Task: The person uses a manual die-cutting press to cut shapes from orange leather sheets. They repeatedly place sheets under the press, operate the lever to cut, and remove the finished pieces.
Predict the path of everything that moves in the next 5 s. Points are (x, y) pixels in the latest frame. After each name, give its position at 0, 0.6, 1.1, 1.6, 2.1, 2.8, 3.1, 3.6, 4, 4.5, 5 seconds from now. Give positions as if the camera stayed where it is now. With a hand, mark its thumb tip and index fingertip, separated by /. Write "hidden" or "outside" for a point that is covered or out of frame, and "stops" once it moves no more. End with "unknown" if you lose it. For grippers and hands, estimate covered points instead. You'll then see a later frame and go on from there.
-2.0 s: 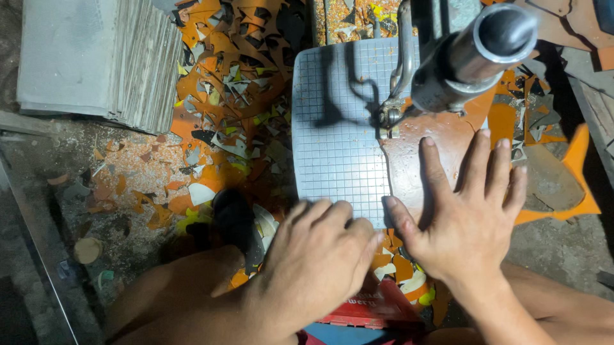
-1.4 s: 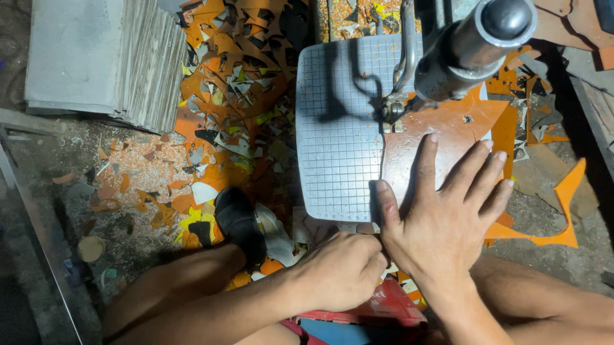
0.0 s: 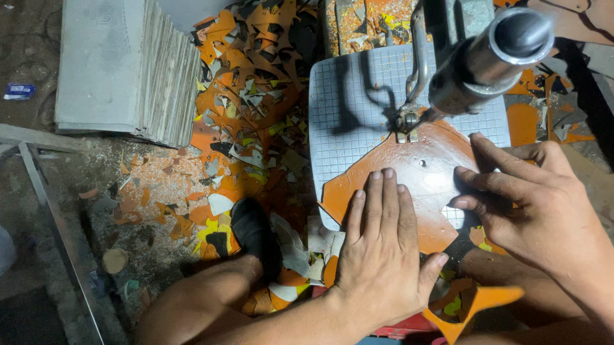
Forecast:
orange leather sheet: (403, 182) (405, 171) (405, 166) (407, 164) (408, 161) (393, 153) (385, 142) (387, 133) (383, 124) (380, 116) (378, 109)
left hand: (441, 258)/(397, 188) (441, 243)/(394, 175) (432, 231)/(389, 159) (431, 224)/(390, 148) (428, 221)/(388, 144) (381, 226)/(370, 150) (393, 209)/(368, 153) (359, 185)/(363, 125) (353, 174)/(364, 121) (358, 169)/(366, 119) (353, 161)/(370, 122)
right hand: (462, 207)/(463, 174) (466, 197)/(464, 163) (459, 189)/(460, 155) (460, 184)/(459, 148) (464, 186)/(465, 154) (449, 212)/(447, 174) (433, 216)/(451, 174) (390, 204)/(415, 186) (388, 201)/(402, 176) (387, 192)/(408, 172) (381, 186)/(403, 162)

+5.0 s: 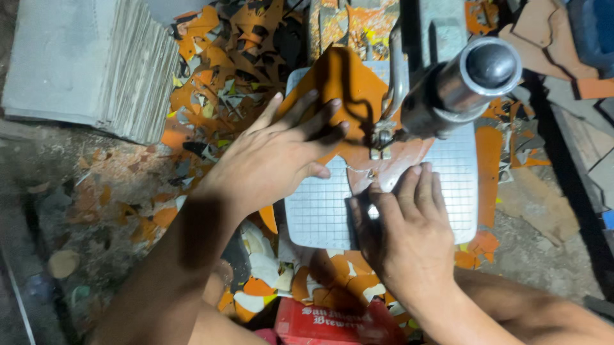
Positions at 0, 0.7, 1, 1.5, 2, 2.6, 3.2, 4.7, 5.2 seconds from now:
orange leather sheet: (357, 125) (349, 120) (338, 119) (331, 122) (328, 127) (320, 124) (325, 139) (314, 186) (345, 220)
left hand: (329, 175)/(349, 137) (324, 169)/(336, 137) (331, 177)/(336, 136) (357, 187)/(336, 131) (366, 189)/(338, 135) (367, 197)/(335, 127) (333, 215)/(317, 106) (311, 262)/(313, 151) (326, 274)/(323, 190)
right hand: (355, 202)/(378, 180) (356, 200)/(382, 174) (367, 200)/(389, 180) (395, 190)/(408, 157) (409, 184)/(405, 138) (433, 150)/(410, 121) (421, 141)/(469, 74) (452, 234)/(443, 211) (403, 265)/(395, 218)

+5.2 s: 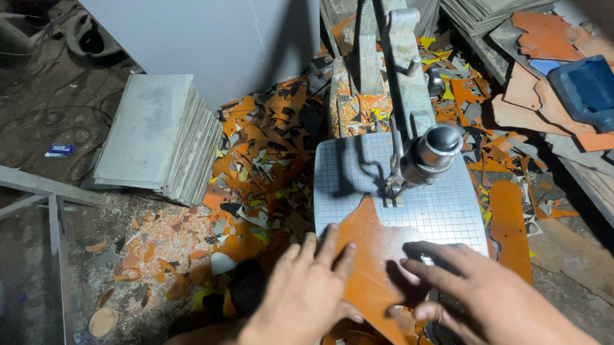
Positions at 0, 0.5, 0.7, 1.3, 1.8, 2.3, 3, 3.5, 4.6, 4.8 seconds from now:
orange leather sheet: (369, 268) (424, 254) (431, 245) (432, 243) (410, 280) (395, 266) (395, 260) (395, 254) (396, 244) (398, 243)
left hand: (356, 322)/(349, 242) (406, 323)/(389, 271) (369, 255)/(369, 224) (384, 266)/(374, 214) (361, 293)/(370, 258) (345, 279)/(360, 250) (343, 266)/(362, 241) (346, 253)/(366, 233) (344, 232)/(367, 220) (344, 233)/(366, 217)
right hand: (427, 311)/(414, 266) (466, 321)/(429, 249) (471, 305)/(430, 245) (454, 307)/(447, 228) (453, 327)/(419, 278) (421, 324)/(402, 275) (417, 316)/(402, 269) (426, 304)/(404, 262) (429, 288)/(405, 248) (435, 285)/(405, 244)

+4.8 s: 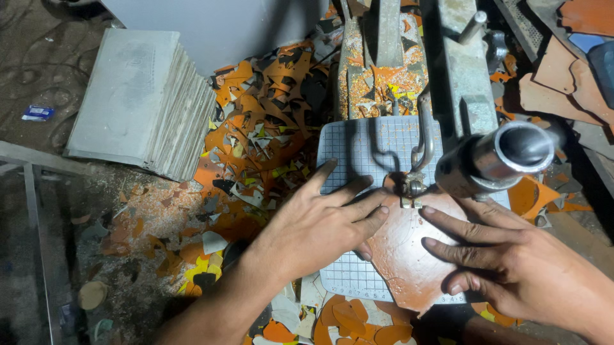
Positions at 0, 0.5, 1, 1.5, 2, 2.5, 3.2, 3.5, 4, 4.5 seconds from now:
orange leather sheet: (417, 244) (425, 234) (426, 227) (426, 217) (418, 207) (411, 191) (398, 180) (395, 175) (387, 168) (381, 171)
left hand: (357, 230)/(383, 213) (364, 237)/(385, 207) (365, 224)/(383, 202) (366, 215)/(384, 191) (372, 210)/(387, 188) (399, 228)/(381, 188) (397, 217)/(380, 187) (399, 220)/(379, 185) (350, 210)/(367, 191) (376, 221)/(373, 206)
right hand: (455, 291)/(425, 244) (432, 318)/(448, 250) (436, 308)/(446, 245) (448, 289)/(455, 230) (447, 264)/(447, 213) (430, 249)/(448, 200) (427, 230)/(452, 188) (434, 214)/(464, 195) (452, 190)/(450, 175) (465, 155)/(474, 149)

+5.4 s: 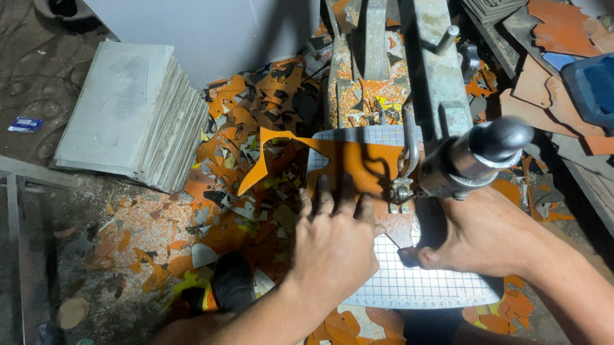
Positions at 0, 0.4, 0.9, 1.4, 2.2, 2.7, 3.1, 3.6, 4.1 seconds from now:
orange leather sheet: (366, 182) (364, 179) (360, 175) (362, 172) (355, 174) (353, 174) stops
left hand: (369, 234)/(360, 216) (375, 226)/(363, 203) (373, 221)/(360, 197) (372, 217)/(362, 179) (338, 237)/(352, 207) (338, 225)/(357, 217) (345, 240)/(366, 218) (352, 238)/(368, 212) (355, 242)/(365, 209)
right hand: (409, 259)/(409, 194) (417, 250)/(409, 198) (417, 239)/(408, 192) (416, 237)/(415, 195) (424, 232)/(425, 189) (420, 226)/(426, 192) (426, 223)/(419, 183) (429, 217)/(423, 190) (427, 215)/(422, 193)

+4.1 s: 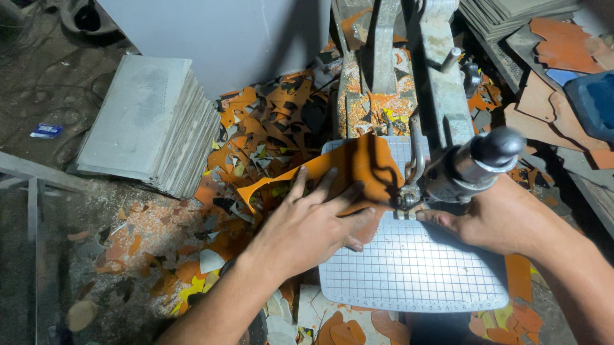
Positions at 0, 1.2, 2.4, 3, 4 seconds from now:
orange leather sheet: (355, 178) (368, 135) (458, 218) (426, 256) (425, 250)
left hand: (360, 247)/(370, 215) (353, 162)/(363, 149) outside (400, 327)/(393, 271) (403, 333)/(382, 253)
right hand: (430, 222)/(425, 200) (432, 207)/(426, 187) (462, 262)/(498, 223) (452, 316)/(438, 225) (450, 295)/(443, 200)

